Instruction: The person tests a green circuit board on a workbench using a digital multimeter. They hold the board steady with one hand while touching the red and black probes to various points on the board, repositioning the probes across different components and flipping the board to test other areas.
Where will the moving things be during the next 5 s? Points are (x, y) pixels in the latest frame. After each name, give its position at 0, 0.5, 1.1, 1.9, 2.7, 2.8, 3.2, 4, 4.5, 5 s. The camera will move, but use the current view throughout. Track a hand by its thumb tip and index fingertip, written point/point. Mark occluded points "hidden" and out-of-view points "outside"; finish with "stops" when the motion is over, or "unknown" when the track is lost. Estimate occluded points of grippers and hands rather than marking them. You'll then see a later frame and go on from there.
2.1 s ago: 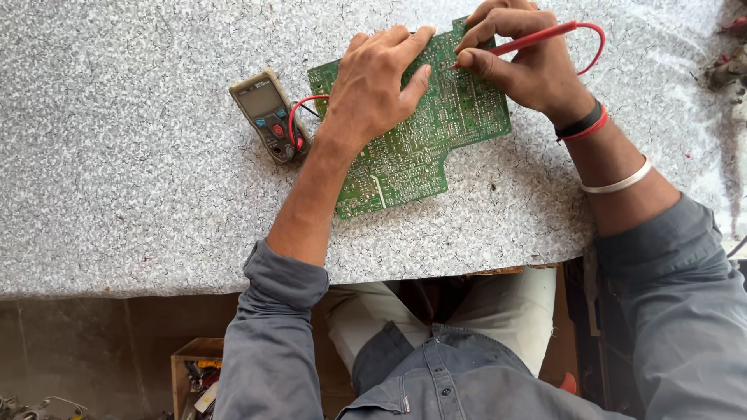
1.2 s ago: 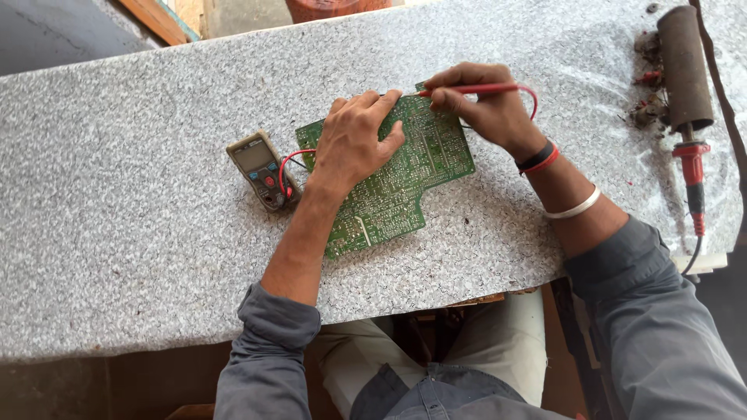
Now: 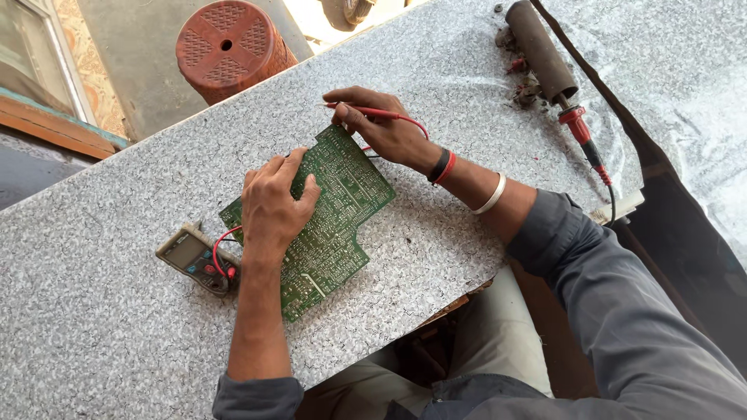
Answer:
red multimeter probe: (368, 111) (365, 129) (361, 138) (347, 145) (360, 100) (359, 98) (348, 109) (348, 115) (343, 126) (351, 116)
green circuit board: (310, 222) (312, 225) (309, 234) (306, 238) (302, 230) (302, 230) (302, 226) (300, 227) (304, 232) (307, 231)
left hand: (311, 178)/(301, 147) (317, 178)/(307, 148) (312, 184)/(301, 155) (303, 193)/(291, 163) (301, 193)/(289, 164) (299, 191)/(288, 163) (300, 188)/(289, 161) (298, 188)/(288, 161) (302, 192)/(291, 162) (306, 190)/(295, 160)
right hand: (335, 112)/(324, 100) (328, 139)/(320, 142) (323, 158)/(316, 156) (315, 162)/(307, 162) (339, 83)/(317, 87) (341, 79)/(314, 80) (335, 93)/(319, 108) (335, 91)/(301, 108) (325, 105)/(297, 123) (335, 98)/(305, 116)

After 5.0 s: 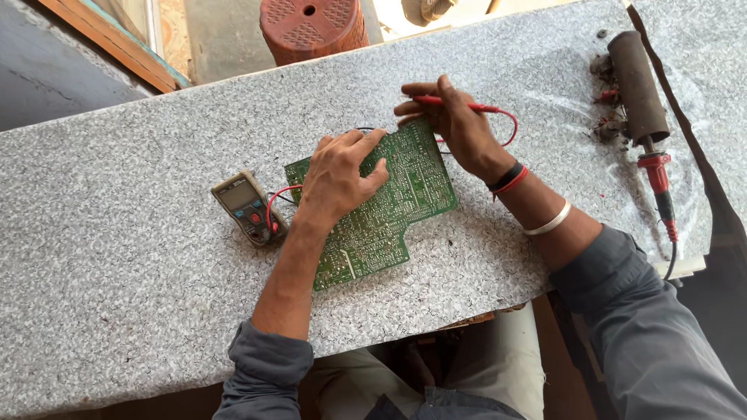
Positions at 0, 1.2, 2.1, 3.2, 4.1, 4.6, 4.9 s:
red multimeter probe: (452, 103) (456, 103) (446, 115) (447, 133) (439, 148) stops
right hand: (445, 79)/(403, 92) (454, 78)/(409, 89) (439, 90)/(397, 104) (405, 138)/(409, 131) (399, 160)/(407, 152) stops

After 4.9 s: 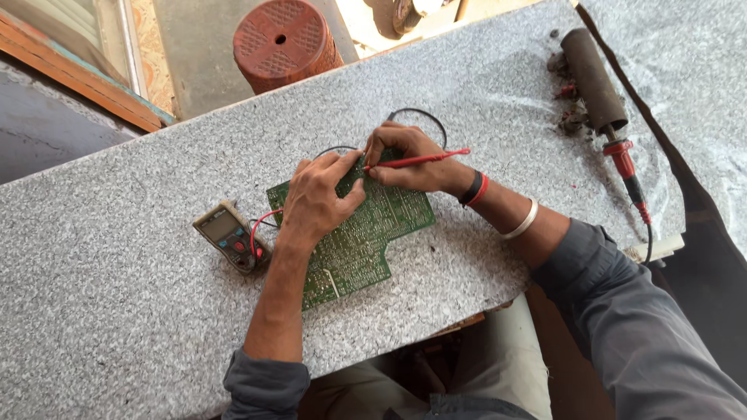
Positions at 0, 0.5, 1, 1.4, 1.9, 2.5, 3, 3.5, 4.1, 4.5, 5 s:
red multimeter probe: (409, 161) (405, 161) (406, 161) (403, 160) (396, 162) (394, 163) (392, 161) (397, 160) stops
black multimeter probe: (382, 128) (377, 130) (374, 130) (368, 135) (361, 136) (360, 136) (360, 134) (362, 134) (365, 133) (373, 132) (381, 128)
left hand: (361, 185)/(356, 151) (360, 187)/(356, 152) (361, 187)/(356, 151) (357, 185)/(350, 152) (377, 208)/(346, 152) stops
right hand: (373, 175)/(379, 166) (371, 177)/(376, 167) (370, 177)/(375, 169) (371, 177)/(372, 170) (365, 183)/(370, 172) (360, 184)/(368, 173) (359, 182)/(368, 171) (361, 179)/(372, 169) (366, 176)/(372, 168) (362, 179)/(366, 168) (363, 180)/(363, 169)

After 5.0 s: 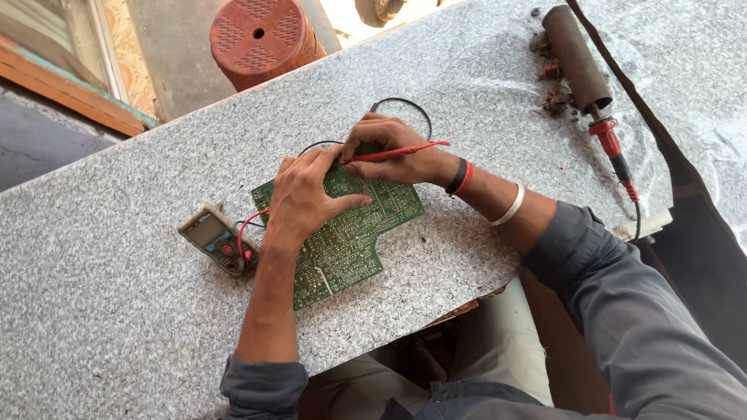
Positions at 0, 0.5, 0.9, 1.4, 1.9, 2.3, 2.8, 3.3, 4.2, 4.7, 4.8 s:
red multimeter probe: (388, 154) (384, 155) (385, 154) (385, 153) (384, 153) (392, 132) (392, 113) (390, 131) (394, 120) (400, 114) (403, 109)
black multimeter probe: (365, 119) (362, 120) (358, 121) (356, 122) (353, 124) (353, 128) (352, 132) hidden hidden (353, 133) (354, 129)
right hand: (351, 173)/(351, 161) (351, 172)/(350, 162) (349, 175)/(348, 163) (348, 174)/(348, 160) (346, 176)/(348, 160) (352, 147)/(352, 145) (363, 110)/(353, 118) (357, 142)/(351, 145) (362, 131)/(353, 135) (367, 125)/(356, 130) (369, 118)/(358, 126)

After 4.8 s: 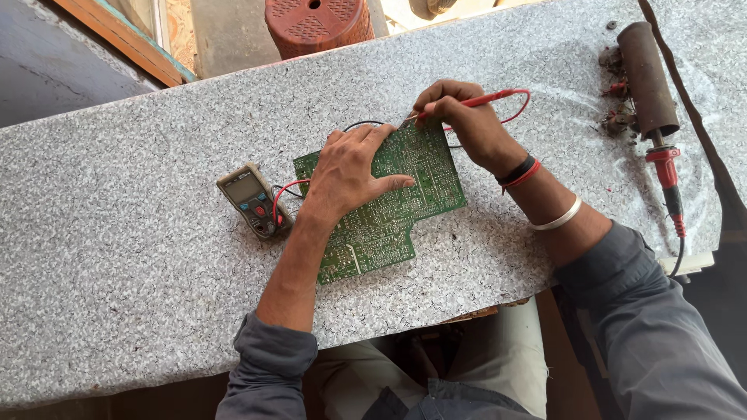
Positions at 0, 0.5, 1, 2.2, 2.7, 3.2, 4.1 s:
red multimeter probe: (467, 103) (467, 98) (486, 76) (453, 103) stops
right hand: (431, 106)/(417, 112) (436, 82)/(418, 88) (467, 54)/(442, 55) (432, 83)/(398, 97) (440, 84)/(408, 75) (443, 83)/(407, 74) (452, 84)/(408, 69)

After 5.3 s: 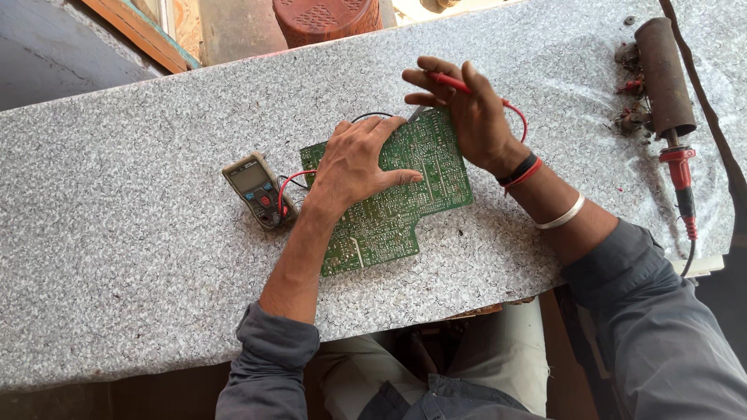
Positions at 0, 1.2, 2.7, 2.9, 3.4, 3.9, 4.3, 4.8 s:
red multimeter probe: (466, 89) (498, 65) (468, 95) (474, 90) (460, 98) stops
right hand: (471, 67)/(417, 62) (507, 33)/(448, 44) (456, 70)/(412, 89) (463, 65)/(418, 84) (451, 73)/(408, 95) (449, 75)/(408, 95) (449, 75)/(408, 94) (452, 69)/(406, 87)

